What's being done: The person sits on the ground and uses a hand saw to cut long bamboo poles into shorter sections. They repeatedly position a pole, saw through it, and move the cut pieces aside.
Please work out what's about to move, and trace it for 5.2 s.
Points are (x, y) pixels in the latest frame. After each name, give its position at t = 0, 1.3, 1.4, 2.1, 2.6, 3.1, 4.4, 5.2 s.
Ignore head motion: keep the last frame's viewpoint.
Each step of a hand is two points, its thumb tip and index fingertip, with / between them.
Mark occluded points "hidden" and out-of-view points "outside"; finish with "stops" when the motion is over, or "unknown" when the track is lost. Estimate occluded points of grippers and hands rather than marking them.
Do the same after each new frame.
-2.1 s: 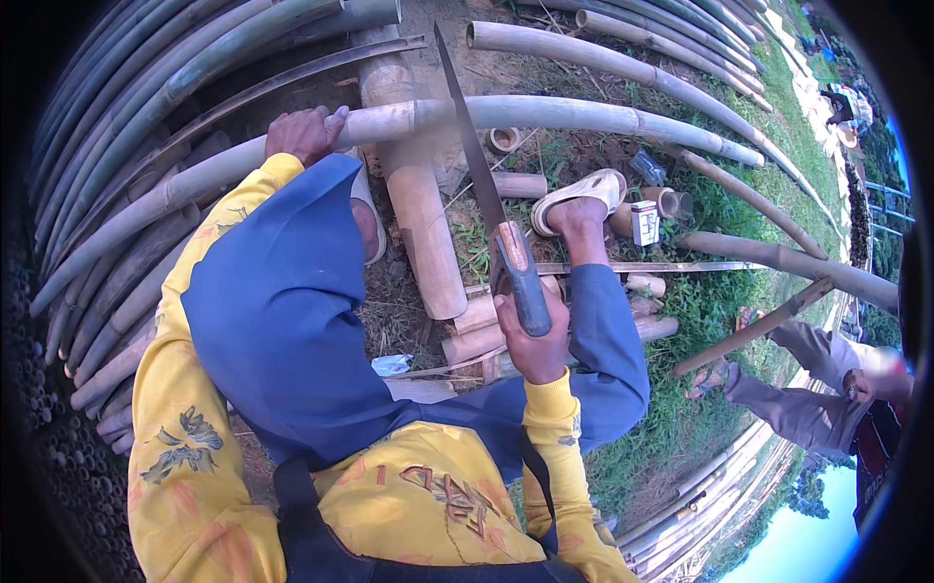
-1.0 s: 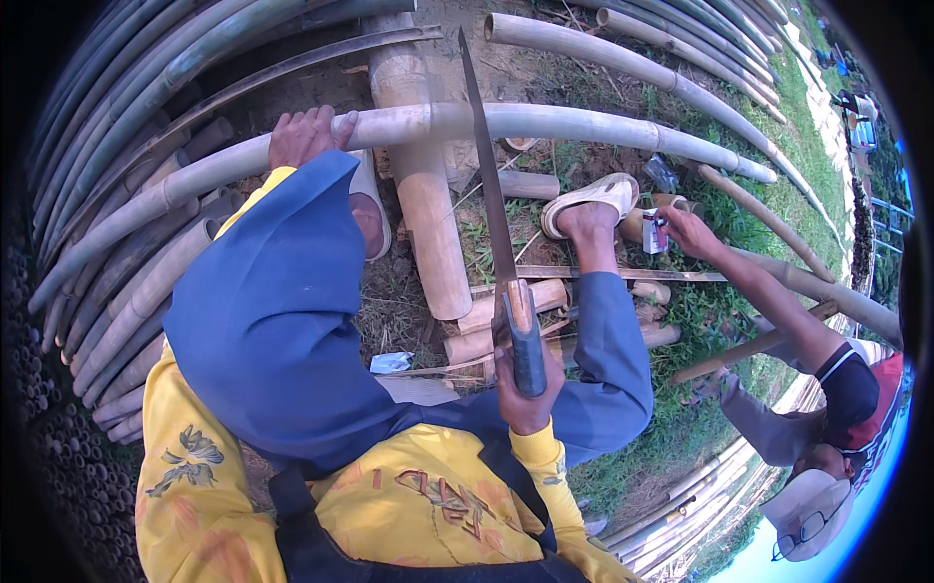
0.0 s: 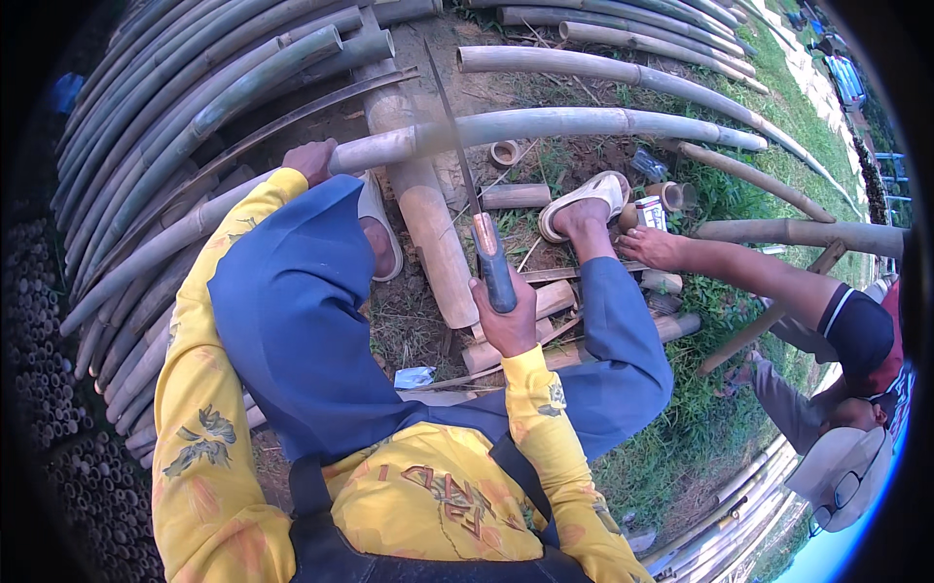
hand saw with dark grip: (479, 213) (508, 182) (505, 183) (501, 208) (516, 185) (500, 179) (488, 171) (493, 216)
long bamboo pole: (379, 149) (380, 116) (382, 119) (377, 123) (387, 118) (372, 124) (387, 115) (385, 115)
left hand: (348, 179)/(329, 155) (353, 139)/(338, 114) (348, 137)/(339, 112) (351, 147)/(334, 120) (358, 148)/(346, 125) (342, 142)/(335, 122) (346, 147)/(333, 117) (334, 134)/(329, 117)
right hand: (473, 281)/(481, 268) (507, 265)/(512, 256) (505, 268)/(511, 260) (502, 300)/(512, 284) (537, 281)/(542, 283) (508, 270)/(522, 274) (482, 258)/(494, 249) (485, 301)/(496, 296)

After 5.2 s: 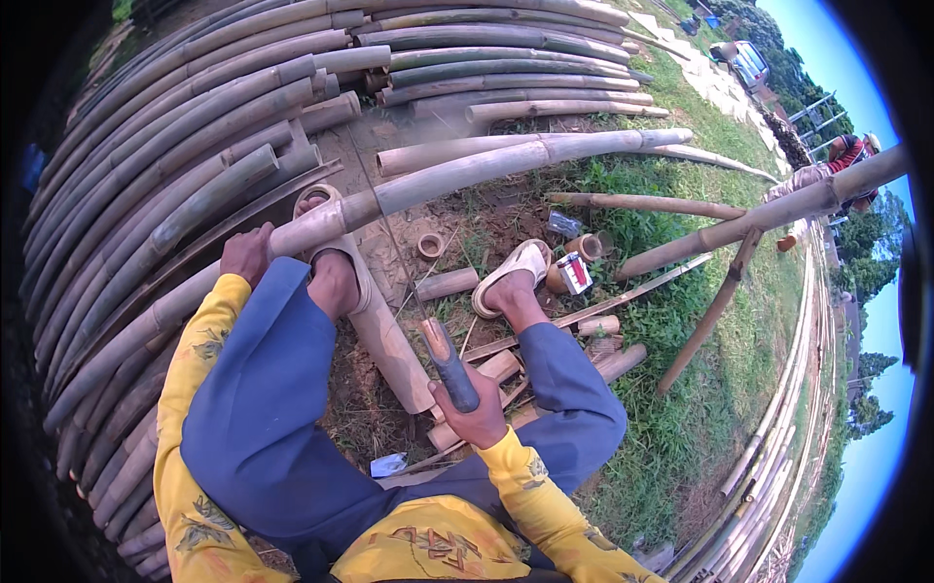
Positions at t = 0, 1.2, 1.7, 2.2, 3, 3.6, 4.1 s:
hand saw with dark grip: (423, 309) (437, 320) (416, 314) (421, 311) (437, 339) (433, 328) (434, 313)
right hand: (433, 384)/(441, 377) (457, 397)/(464, 374) (431, 395)/(434, 370) (444, 384)/(445, 361) (453, 414)/(455, 384) (448, 400)/(449, 379) (453, 386)/(455, 368)

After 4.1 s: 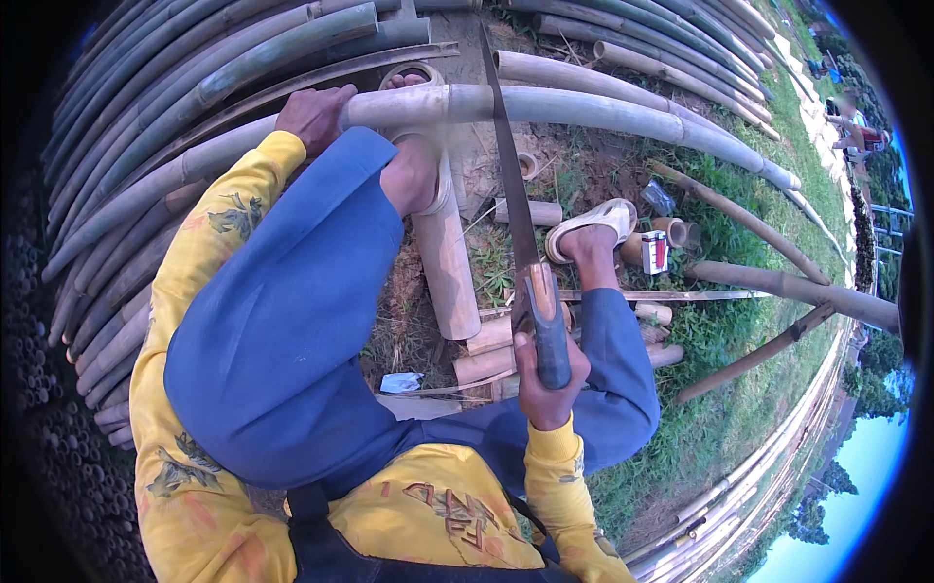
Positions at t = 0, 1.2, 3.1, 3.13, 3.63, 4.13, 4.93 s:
hand saw with dark grip: (525, 248) (513, 212) (518, 119) (518, 121) (509, 129) (504, 106) (510, 280)
right hand: (518, 336)/(528, 317) (502, 300)/(512, 287) (512, 229)/(521, 227) (507, 241)/(516, 238) (500, 232)/(509, 232) (494, 189)/(509, 191) (496, 354)/(503, 343)

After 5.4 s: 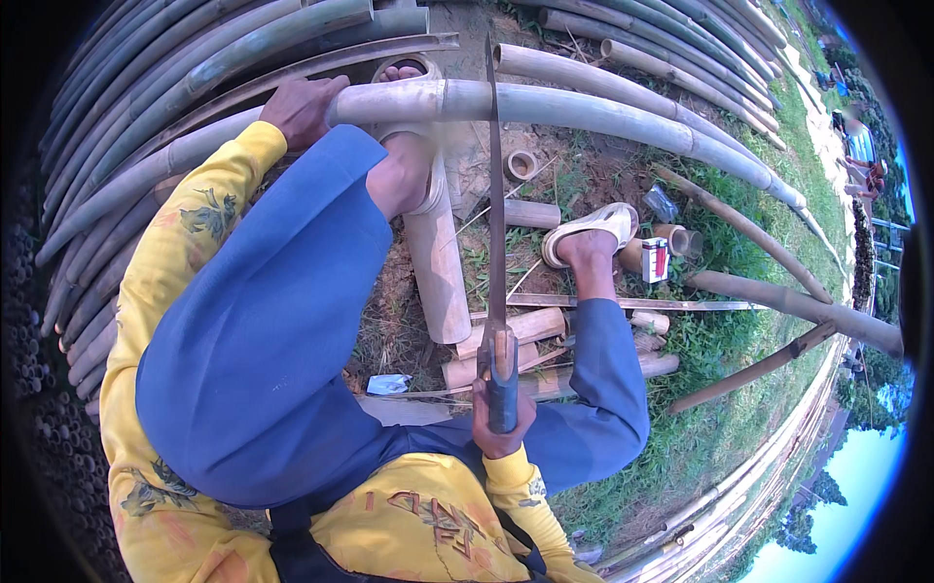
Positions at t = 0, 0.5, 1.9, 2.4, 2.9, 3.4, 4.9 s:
hand saw with dark grip: (498, 299) (495, 297) (518, 118) (518, 180) (518, 234) (509, 278) (504, 287)
right hand: (483, 367)/(494, 346) (478, 364)/(490, 345) (501, 209)/(511, 215) (500, 271)/(512, 262) (502, 320)/(514, 311) (493, 359)/(506, 340) (488, 357)/(496, 340)

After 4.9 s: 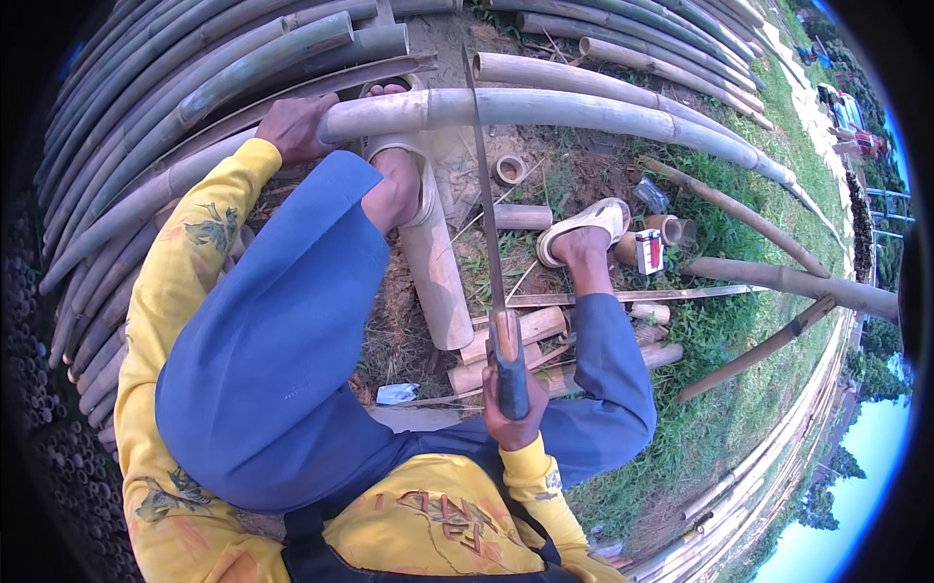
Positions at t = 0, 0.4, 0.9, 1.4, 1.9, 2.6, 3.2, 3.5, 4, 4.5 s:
hand saw with dark grip: (496, 289) (492, 155) (492, 127) (499, 122) (501, 131) (494, 224) (495, 277) (498, 173) (498, 197) (500, 206)
right hand: (487, 358)/(494, 341) (486, 258)/(495, 253) (482, 210)/(492, 211) (486, 208)/(495, 211) (490, 222)/(500, 227) (483, 300)/(491, 292) (487, 344)/(495, 323) (490, 262)/(501, 258) (496, 289)/(505, 281) (497, 290)/(506, 279)

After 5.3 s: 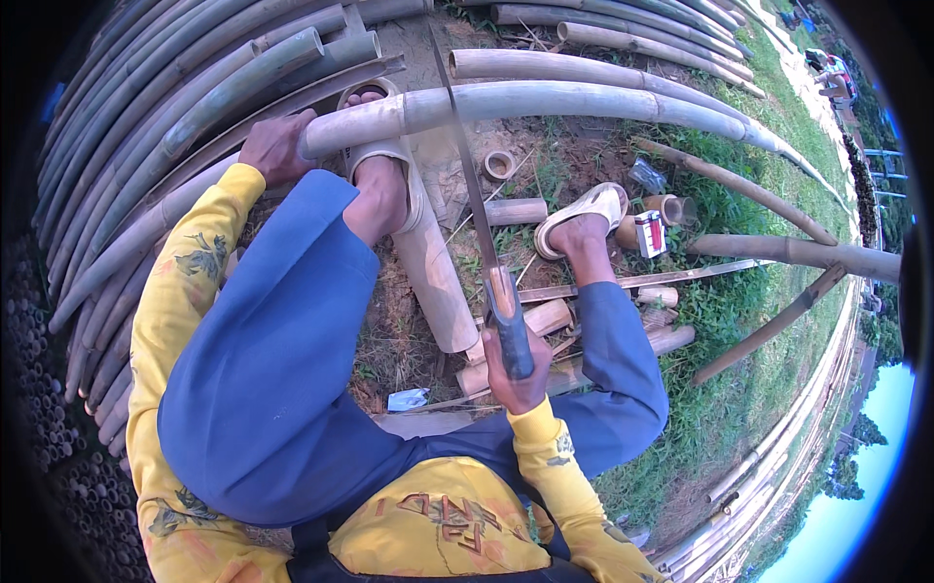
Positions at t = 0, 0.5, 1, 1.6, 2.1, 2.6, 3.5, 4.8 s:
hand saw with dark grip: (489, 255) (485, 210) (483, 161) (493, 281) (493, 289) (493, 295) (481, 199) (634, 462)
long bamboo pole: (356, 125) (357, 124) (360, 122) (344, 123) (345, 122) (346, 119) (345, 117) (309, 105)
left hand: (314, 158)/(314, 124) (314, 154)/(314, 122) (314, 154)/(316, 120) (303, 158)/(305, 121) (305, 156)/(304, 118) (305, 158)/(305, 121) (306, 155)/(306, 115) (302, 136)/(293, 92)
right hand: (484, 323)/(490, 305) (482, 279)/(490, 268) (478, 239)/(487, 233) (494, 345)/(498, 322) (493, 353)/(498, 324) (492, 345)/(498, 327) (481, 275)/(489, 261) (598, 477)/(602, 482)

